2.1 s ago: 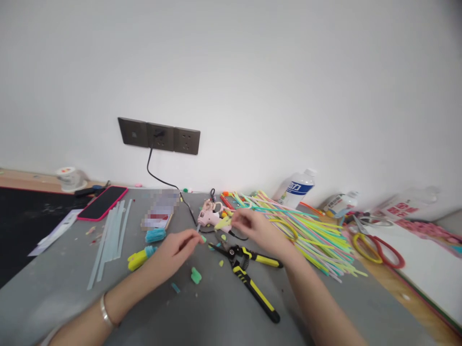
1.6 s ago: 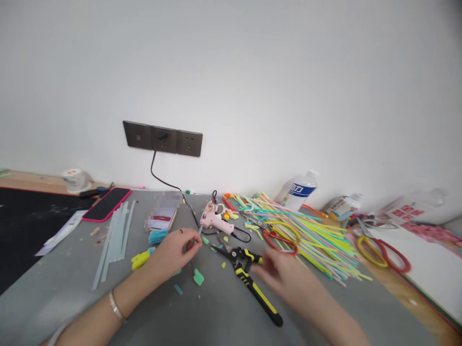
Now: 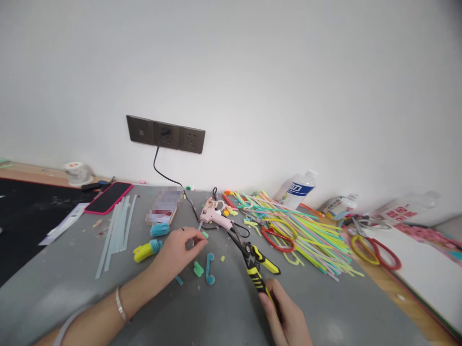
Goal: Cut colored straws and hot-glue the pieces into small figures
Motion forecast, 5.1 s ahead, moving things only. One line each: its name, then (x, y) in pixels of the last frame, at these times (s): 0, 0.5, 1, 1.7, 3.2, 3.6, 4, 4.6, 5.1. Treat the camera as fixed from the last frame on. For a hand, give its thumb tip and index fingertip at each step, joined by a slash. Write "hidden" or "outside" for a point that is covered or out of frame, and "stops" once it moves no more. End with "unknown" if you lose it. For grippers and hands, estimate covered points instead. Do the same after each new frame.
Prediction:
pink hot glue gun: (214, 213) (214, 213) (214, 213) (214, 213) (243, 200) (251, 201) stops
long green pipe-cleaner piece: hidden hidden hidden (173, 266) (173, 266) (173, 266) (177, 262) (182, 261) (182, 261)
short green pipe-cleaner piece: hidden hidden hidden hidden (174, 260) (174, 260) (179, 255) (186, 248) (185, 249)
blue pipe-cleaner piece with curled ends: (209, 268) (210, 269) (222, 265) (211, 252) stops
left hand: (204, 240)/(205, 246) (212, 291)/(211, 278) (208, 270)/(213, 274) (191, 227)/(190, 235) (177, 250)/(175, 252) (165, 253)/(165, 263) (168, 261)/(171, 263) (183, 249)/(184, 249) (194, 268)/(194, 269)
right hand: (259, 292)/(258, 300) (266, 282)/(266, 289) (259, 276)/(262, 274) (234, 253)/(229, 250) (243, 207)/(243, 221) (248, 210)/(248, 222) stops

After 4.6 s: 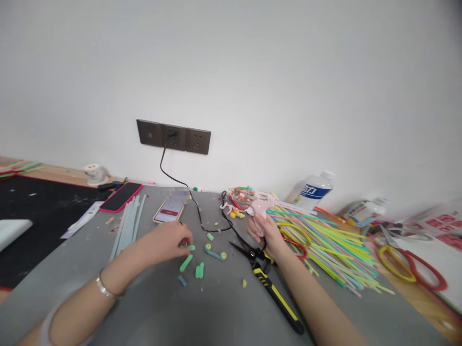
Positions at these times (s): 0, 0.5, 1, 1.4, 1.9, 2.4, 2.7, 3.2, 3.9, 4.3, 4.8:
pink hot glue gun: (259, 204) (259, 205) (258, 207) (260, 220) (259, 220) (256, 220) (250, 222) (249, 220) stops
folded green pipe-cleaner piece: (200, 271) (201, 268) (210, 238) (204, 225) (207, 228) (204, 220) (205, 221) (203, 221) (206, 228) (206, 227) (205, 224)
left hand: (187, 249)/(189, 249) (199, 269)/(198, 270) (212, 243)/(208, 238) (206, 226)/(200, 226) (208, 229)/(203, 227) (207, 222)/(201, 220) (207, 222)/(202, 222) (206, 219)/(201, 220) (207, 231)/(207, 226) (207, 227)/(207, 223) (206, 223)/(204, 221)
right hand: (254, 212)/(255, 223) (254, 214)/(255, 224) (254, 215)/(256, 234) (255, 231)/(255, 248) (253, 233)/(254, 251) (251, 233)/(254, 252) (251, 232)/(240, 245) (250, 231)/(238, 242) (250, 230)/(252, 253) stops

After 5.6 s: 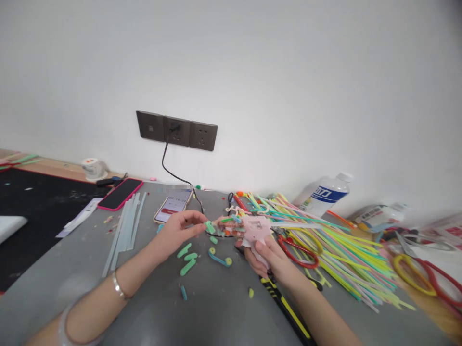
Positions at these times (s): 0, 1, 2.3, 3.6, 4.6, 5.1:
pink hot glue gun: (253, 231) (253, 232) (233, 207) (228, 207) stops
folded green pipe-cleaner piece: (210, 227) (208, 224) (187, 199) (193, 203) (199, 208) (207, 218)
short green pipe-cleaner piece: (184, 251) (184, 251) (184, 251) hidden (212, 242) (226, 220)
left hand: (210, 227)/(207, 226) (208, 224)/(205, 224) (186, 199)/(183, 198) (191, 203)/(188, 202) (197, 209)/(194, 207) (205, 218)/(202, 216)
right hand: (255, 242)/(241, 251) (254, 242)/(239, 251) (241, 212)/(233, 209) (180, 262)/(175, 261) (216, 242)/(222, 242) (229, 226)/(232, 225)

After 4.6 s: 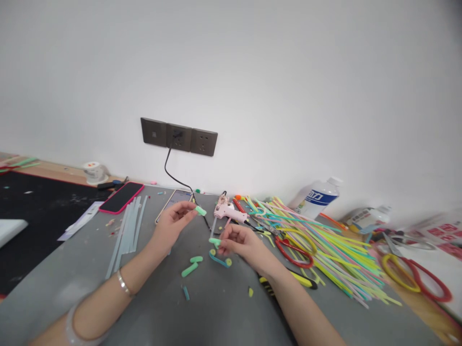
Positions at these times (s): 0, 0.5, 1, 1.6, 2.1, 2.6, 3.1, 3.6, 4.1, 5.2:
folded green pipe-cleaner piece: (201, 210) (208, 220) (214, 231) stops
short green pipe-cleaner piece: (214, 241) (227, 221) (225, 224) (221, 227) (221, 227) (220, 229) stops
left hand: (199, 211)/(195, 210) (206, 220)/(203, 218) (213, 229)/(209, 230) (214, 230)/(209, 232) (214, 230)/(209, 231) (214, 230)/(210, 232) (212, 230)/(208, 231) stops
right hand: (218, 242)/(223, 242) (229, 227)/(232, 226) (226, 229)/(233, 233) (222, 234)/(230, 234) (222, 233)/(224, 225) (220, 234)/(222, 228) (217, 237)/(220, 232) (218, 237)/(219, 233) (223, 236)/(219, 232) (224, 237)/(222, 248)

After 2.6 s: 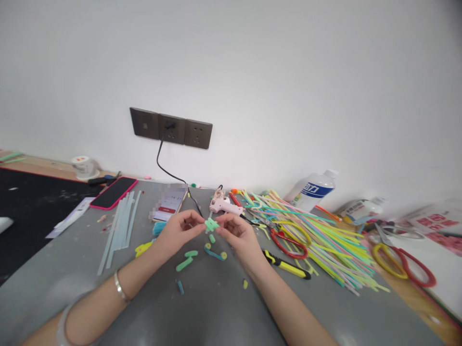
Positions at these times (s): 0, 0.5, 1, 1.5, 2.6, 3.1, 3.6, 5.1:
right hand: (215, 228)/(217, 222) (212, 231)/(215, 227) (212, 232)/(214, 227) (217, 230)/(214, 227) (219, 231)/(217, 242) (222, 223)/(220, 232) (215, 228)/(219, 238) (218, 228)/(218, 236)

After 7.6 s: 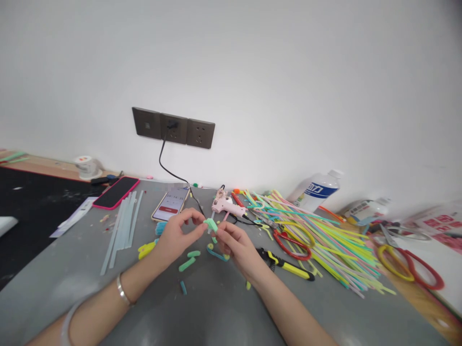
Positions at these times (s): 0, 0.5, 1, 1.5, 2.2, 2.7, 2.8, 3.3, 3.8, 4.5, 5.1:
pink hot glue gun: (226, 204) (226, 204) (226, 204) (226, 204) (226, 204) (226, 204) (226, 204) (225, 204) (231, 196) (265, 218) (255, 227)
folded green pipe-cleaner piece: (211, 224) (204, 217) (206, 222) (208, 226) (210, 225) (207, 221) (208, 225) (210, 231) (211, 231) (211, 226) (211, 225)
short green pipe-cleaner piece: (214, 227) (208, 222) (211, 226) (211, 229) (213, 228) (212, 226) (213, 231) (214, 237) (216, 238) (216, 231) (215, 230)
left hand: (205, 223)/(203, 226) (203, 215)/(192, 223) (206, 221)/(195, 227) (208, 225)/(197, 230) (209, 226)/(199, 231) (206, 219)/(201, 221) (207, 222)/(201, 224) (208, 226)/(203, 229) (210, 229)/(205, 231) (208, 223)/(205, 225) (208, 223)/(205, 224)
right hand: (217, 227)/(216, 238) (221, 224)/(219, 234) (215, 230)/(217, 235) (214, 230)/(217, 237) (215, 229)/(218, 237) (229, 217)/(225, 228) (229, 217)/(225, 228) (234, 212)/(232, 203) (233, 205)/(232, 192) (266, 229)/(256, 242) (255, 240)/(254, 249)

